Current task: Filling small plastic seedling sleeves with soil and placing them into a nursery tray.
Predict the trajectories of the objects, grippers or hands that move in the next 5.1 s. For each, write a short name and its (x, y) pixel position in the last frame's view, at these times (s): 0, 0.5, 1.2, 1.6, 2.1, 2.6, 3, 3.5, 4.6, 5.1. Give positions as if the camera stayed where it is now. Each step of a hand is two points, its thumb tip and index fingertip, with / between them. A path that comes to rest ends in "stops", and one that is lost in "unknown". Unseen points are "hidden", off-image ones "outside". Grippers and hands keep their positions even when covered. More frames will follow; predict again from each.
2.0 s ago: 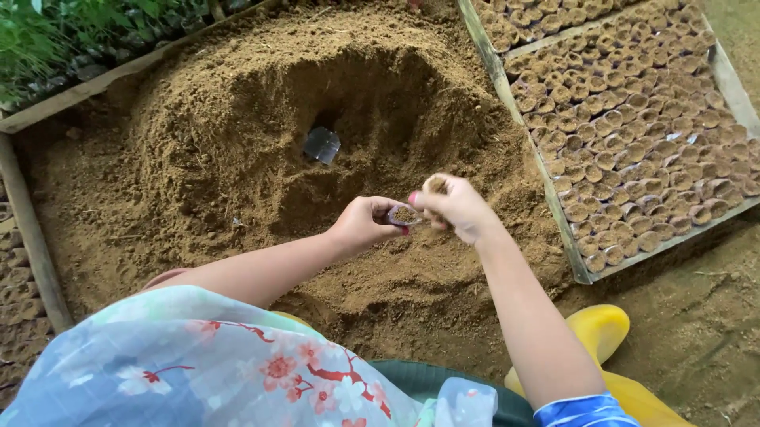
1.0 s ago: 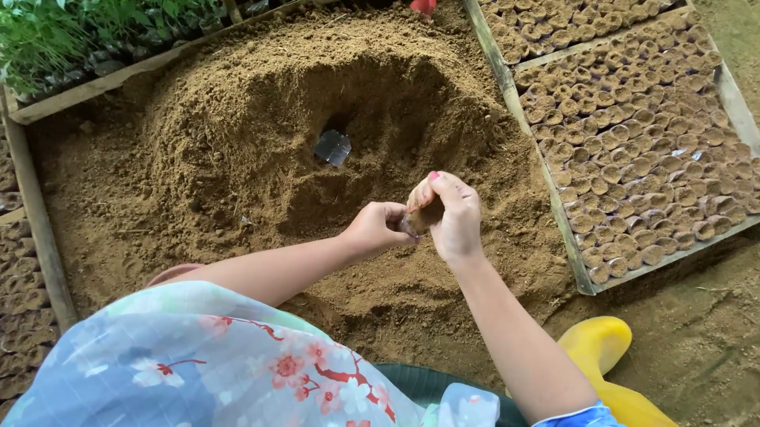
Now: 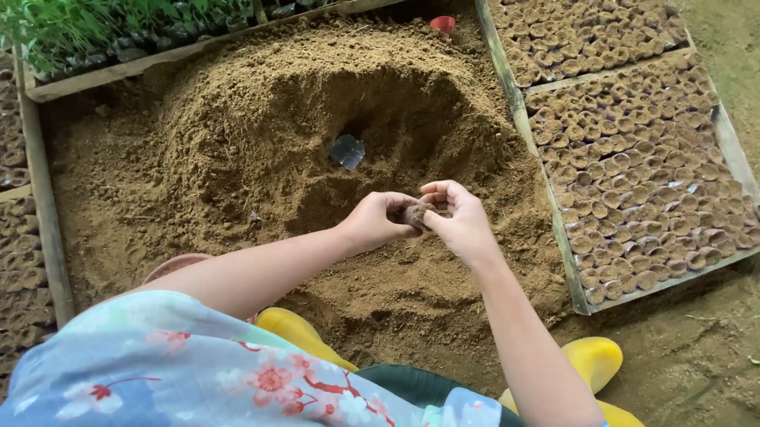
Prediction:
small plastic seedling sleeve: (417, 216) (404, 219) (400, 229) (406, 234) (410, 228) (405, 222) (409, 228) (412, 223) (409, 218) (412, 223)
left hand: (420, 235)/(424, 206) (412, 239)/(414, 206) (405, 249)/(407, 221) (412, 253)/(410, 225) (419, 252)/(417, 226) (416, 241)/(416, 215) (415, 245)/(417, 217) (421, 244)/(420, 214) (417, 234)/(418, 207) (416, 240)/(419, 213)
right hand: (424, 219)/(422, 192) (415, 210)/(416, 184) (414, 278)/(410, 269) (453, 177)/(441, 204) (427, 174)/(418, 175) (396, 222)/(411, 185) (402, 210)/(417, 182) (408, 209)/(412, 188) (396, 233)/(411, 192) (406, 212)/(416, 192)

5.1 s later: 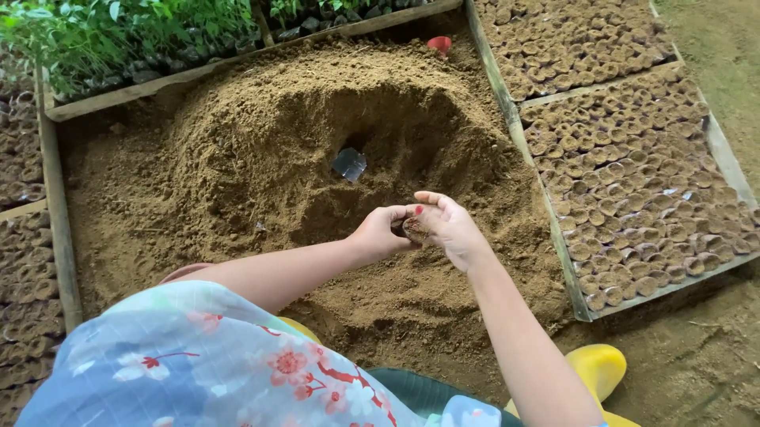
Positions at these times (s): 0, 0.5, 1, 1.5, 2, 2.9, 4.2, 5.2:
small plastic seedling sleeve: (414, 229) (447, 231) (473, 218) (461, 199) (490, 188) (638, 184) (740, 193) outside
left hand: (418, 245)/(421, 219) (448, 253)/(450, 224) (476, 247)/(481, 215) (461, 224)/(470, 198) (488, 207)/(501, 178) (495, 190)/(463, 200) (491, 212)/(488, 177) (522, 184)/(468, 186)
right hand: (408, 217)/(417, 198) (440, 217)/(446, 197) (470, 225)/(472, 207) (454, 205)/(451, 192) (481, 198)/(480, 188) (607, 187)/(601, 186) (722, 198)/(744, 206) (613, 174)/(618, 170)

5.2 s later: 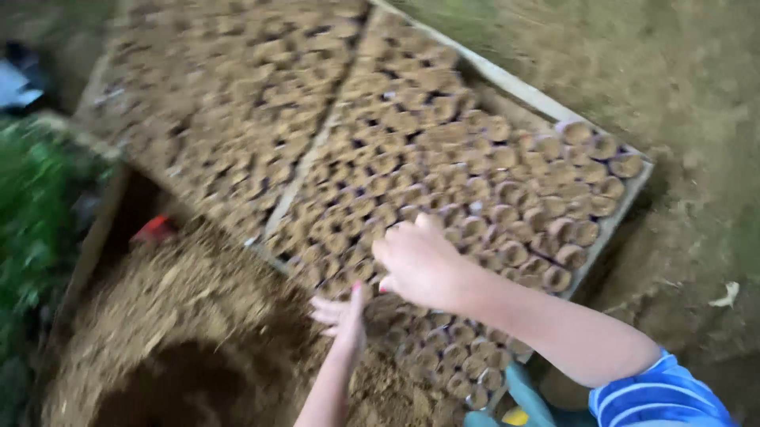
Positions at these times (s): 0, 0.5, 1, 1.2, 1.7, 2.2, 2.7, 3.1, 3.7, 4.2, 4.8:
left hand: (349, 283)/(320, 297) (288, 409)/(292, 393) outside outside outside outside outside outside outside outside outside
right hand: (380, 293)/(390, 266) (277, 418)/(270, 396) outside outside outside (213, 423)/(222, 414) (216, 391)/(213, 369) (268, 385)/(262, 372) outside/(212, 423) outside (271, 398)/(252, 399)

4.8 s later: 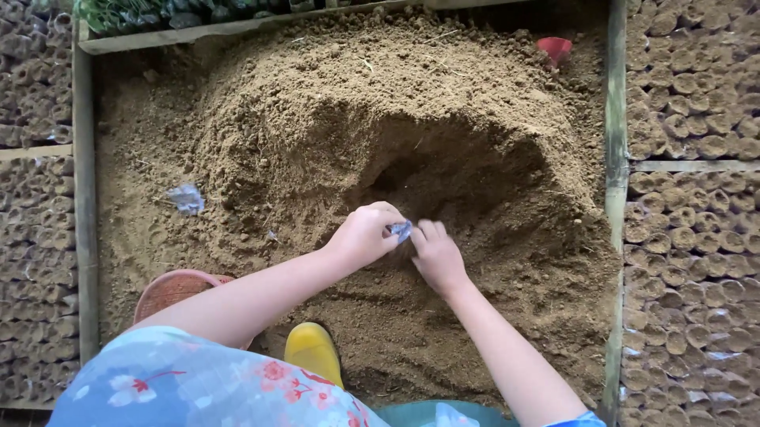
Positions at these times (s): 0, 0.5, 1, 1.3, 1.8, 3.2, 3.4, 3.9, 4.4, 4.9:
small plastic seedling sleeve: (400, 231) (444, 237) (450, 240) (448, 238) (446, 232) (443, 229) (445, 229) (453, 219) (431, 208) (410, 197)
left hand: (397, 237)/(405, 226) (439, 243)/(445, 233) (449, 251)/(454, 241) (451, 251)/(457, 237) (446, 243)/(456, 225) (441, 240)/(450, 221) (443, 240)/(452, 219) (438, 237)/(454, 208) (429, 222)/(438, 197) (417, 213)/(414, 186)
right hand: (417, 245)/(415, 231) (516, 175)/(487, 210) (536, 184)/(498, 233) (533, 189)/(491, 242) (460, 231)/(461, 211) (511, 216)/(517, 211) (475, 224)/(478, 217) (462, 227)/(460, 214) (480, 199)/(491, 203) (430, 214)/(437, 204)

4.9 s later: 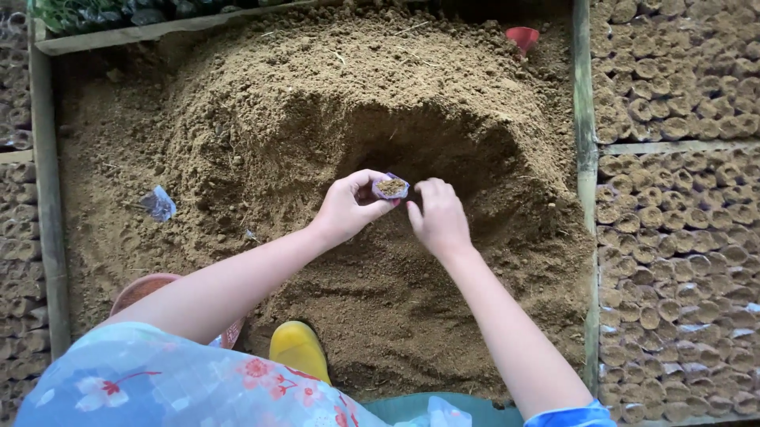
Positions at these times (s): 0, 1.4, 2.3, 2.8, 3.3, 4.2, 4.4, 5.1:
small plastic seedling sleeve: (389, 189) (440, 224) (436, 212) (442, 216) (436, 221) (432, 217) (433, 219) (422, 209)
left hand: (396, 203)/(393, 177) (438, 239)/(450, 218) (433, 225)/(443, 200) (435, 233)/(446, 197) (445, 237)/(449, 196) (439, 233)/(446, 209) (441, 236)/(448, 208) (429, 228)/(434, 196)
right hand: (411, 206)/(417, 196) (490, 154)/(475, 202) (433, 217)/(449, 195) (447, 218)/(458, 190) (444, 222)/(446, 193) (430, 215)/(449, 178) (428, 210)/(444, 180) (440, 192)/(446, 178)

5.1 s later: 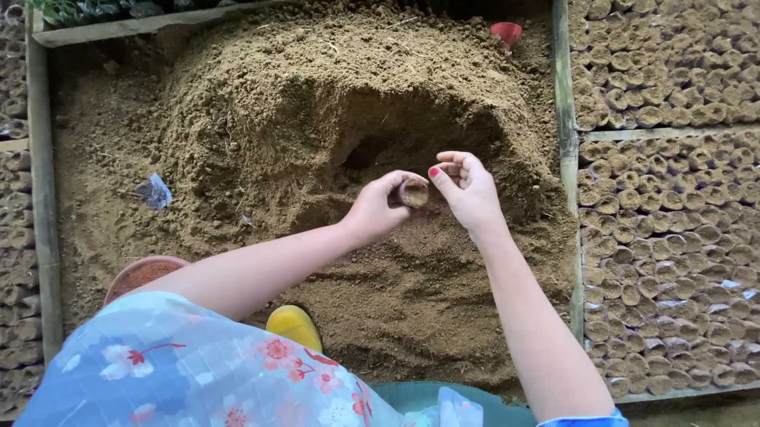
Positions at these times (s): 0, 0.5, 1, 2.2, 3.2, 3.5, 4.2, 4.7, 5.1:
small plastic seedling sleeve: (413, 192) (404, 188) (417, 193) (422, 195) (432, 206) (443, 209) (464, 210) (554, 245) (595, 263)
left hand: (420, 210)/(424, 179) (413, 204)/(413, 178) (422, 211)/(424, 180) (424, 210)/(436, 185) (438, 226)/(446, 194) (451, 228)/(453, 194) (462, 229)/(479, 196) (561, 271)/(585, 228) (599, 289)/(617, 237)
right hand: (430, 175)/(436, 162) (417, 239)/(410, 236) (441, 182)/(420, 173) (415, 196)/(442, 160) (430, 188)/(458, 161) (435, 191)/(465, 159) (471, 195)/(495, 162) (549, 249)/(574, 209) (596, 254)/(587, 242)

